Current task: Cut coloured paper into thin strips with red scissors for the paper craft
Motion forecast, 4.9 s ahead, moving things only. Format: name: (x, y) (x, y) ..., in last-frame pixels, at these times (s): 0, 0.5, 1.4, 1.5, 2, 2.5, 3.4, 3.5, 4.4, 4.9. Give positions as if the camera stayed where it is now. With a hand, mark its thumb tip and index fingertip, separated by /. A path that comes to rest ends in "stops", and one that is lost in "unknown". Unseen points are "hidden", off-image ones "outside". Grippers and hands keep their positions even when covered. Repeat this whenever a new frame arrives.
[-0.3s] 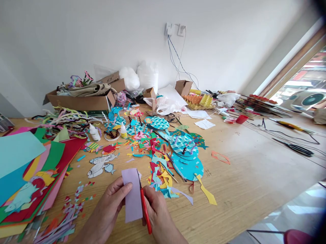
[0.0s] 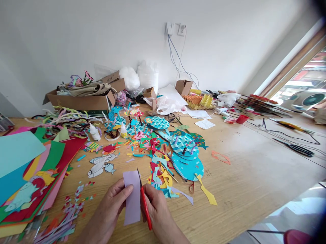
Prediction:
red scissors: (145, 202) (147, 192) (142, 207) stops
lilac paper piece: (132, 197) (128, 181) (121, 162) (121, 163) (123, 165) (123, 166) (126, 172) (127, 174) (128, 180) (129, 182)
left hand: (136, 186)/(140, 182) (130, 174)/(132, 172) (131, 172)/(132, 171) (131, 173)/(132, 171) (132, 175)/(134, 172) (132, 176)/(134, 173) (133, 184)/(136, 185) (134, 185)/(137, 186) (133, 179)/(135, 182) (134, 181)/(135, 186)
right hand: (139, 189)/(142, 205) (135, 194)/(142, 192) (136, 199)/(141, 213) (136, 199)/(141, 212) (137, 197)/(141, 210) (137, 196)/(144, 211) (137, 196)/(140, 211) (136, 197)/(138, 210) stops

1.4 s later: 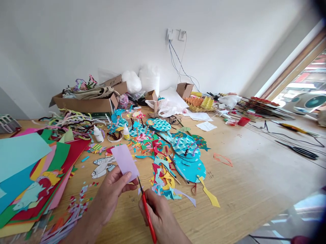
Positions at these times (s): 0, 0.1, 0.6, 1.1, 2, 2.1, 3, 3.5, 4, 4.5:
lilac paper piece: (125, 163) (126, 163) (127, 165) (127, 166) (130, 173) (131, 175) (132, 180) (133, 182) (134, 188) (133, 190)
left hand: (135, 172)/(136, 171) (135, 173)/(136, 172) (136, 175)/(138, 172) (136, 176)/(138, 174) (137, 184)/(140, 185) (138, 185)/(141, 186) (137, 179)/(138, 183) (138, 181)/(139, 186) (136, 180)/(139, 181) (137, 183)/(139, 185)

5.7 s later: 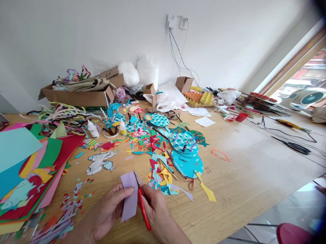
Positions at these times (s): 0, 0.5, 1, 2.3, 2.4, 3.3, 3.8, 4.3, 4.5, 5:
red scissors: (142, 201) (146, 190) (142, 197) (137, 207) (138, 207) (139, 208) (140, 208) (140, 205) stops
lilac paper piece: (129, 195) (124, 183) (118, 167) (118, 166) (119, 166) (122, 172) (124, 176) (124, 177) (126, 180) (126, 181)
left hand: (137, 188)/(134, 194) (129, 177)/(127, 183) (130, 181)/(129, 184) (130, 178)/(132, 179) (129, 178)/(132, 179) (132, 184)/(134, 187) (130, 178)/(131, 183) (131, 178)/(132, 183) (131, 182)/(133, 185) (129, 182)/(132, 187)
right hand: (138, 193)/(143, 207) (134, 195)/(140, 190) (136, 196)/(139, 201) (134, 199)/(138, 211) stops

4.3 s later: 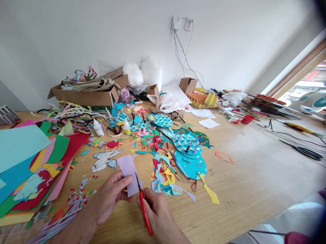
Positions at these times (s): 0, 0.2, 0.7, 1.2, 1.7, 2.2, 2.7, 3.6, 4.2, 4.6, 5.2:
red scissors: (143, 203) (143, 203) (143, 203) (143, 203) (143, 203) (144, 204) (144, 206) (143, 203) (142, 200) (142, 193) (144, 183)
lilac paper piece: (129, 175) (130, 178) (130, 179) (132, 182) (132, 182) (131, 189) (130, 186) (133, 192) (132, 194) (132, 189) (127, 178)
left hand: (135, 176)/(136, 181) (135, 180)/(137, 183) (134, 180)/(136, 185) (137, 176)/(139, 178) (137, 176)/(138, 178) (135, 179)/(137, 181) (134, 176)/(136, 179) (135, 181)/(136, 185) (135, 183)/(138, 186) (135, 180)/(136, 184) (132, 172)/(130, 178)
right hand: (139, 196)/(143, 209) (139, 196)/(141, 208) (140, 196)/(144, 209) (139, 196)/(143, 208) (140, 194)/(144, 208) (139, 194)/(141, 209) (139, 197)/(142, 211) (139, 193)/(142, 209) (138, 190)/(140, 204) (138, 185)/(140, 198) (132, 188)/(139, 184)

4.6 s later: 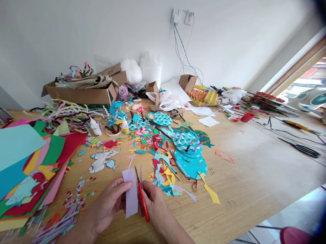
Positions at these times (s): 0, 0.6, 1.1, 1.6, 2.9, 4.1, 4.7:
red scissors: (142, 195) (143, 186) (141, 206) stops
lilac paper piece: (130, 192) (125, 180) (113, 165) (117, 167) (124, 170) (129, 181) (128, 183)
left hand: (134, 182)/(135, 187) (130, 174)/(129, 180) (124, 174)/(124, 176) (128, 177)/(128, 178) (130, 176)/(130, 183) (135, 186)/(136, 194) (129, 175)/(129, 185)
right hand: (137, 187)/(139, 201) (131, 191)/(138, 187) (135, 202)/(139, 211) (134, 202)/(139, 214) (136, 199)/(141, 212) (136, 199)/(130, 215) (136, 200)/(140, 214)

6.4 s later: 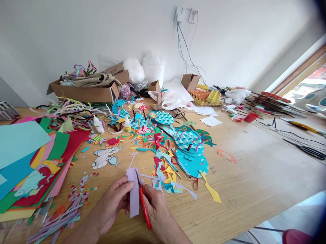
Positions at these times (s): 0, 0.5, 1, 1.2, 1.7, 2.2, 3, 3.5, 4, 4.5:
red scissors: (143, 201) (144, 196) (149, 184) (147, 184) (141, 208) (141, 206) stops
lilac paper piece: (133, 192) (135, 192) (133, 177) (130, 172) (120, 159) (124, 163) (127, 168) (130, 172) (130, 174) (131, 177)
left hand: (138, 183)/(137, 190) (139, 180)/(137, 188) (136, 178)/(135, 187) (137, 185)/(136, 189) (131, 171)/(130, 176) (135, 177)/(136, 179) (135, 177)/(135, 182) (137, 181)/(138, 187) (134, 177)/(135, 184) (136, 177)/(138, 182)
right hand: (138, 189)/(137, 204) (140, 187)/(142, 201) (137, 191)/(143, 185) (137, 189)/(142, 186) (136, 201)/(141, 213) (137, 197)/(141, 210) (138, 198)/(142, 210) (138, 197)/(136, 210) (138, 197)/(142, 212) (138, 196)/(140, 209)

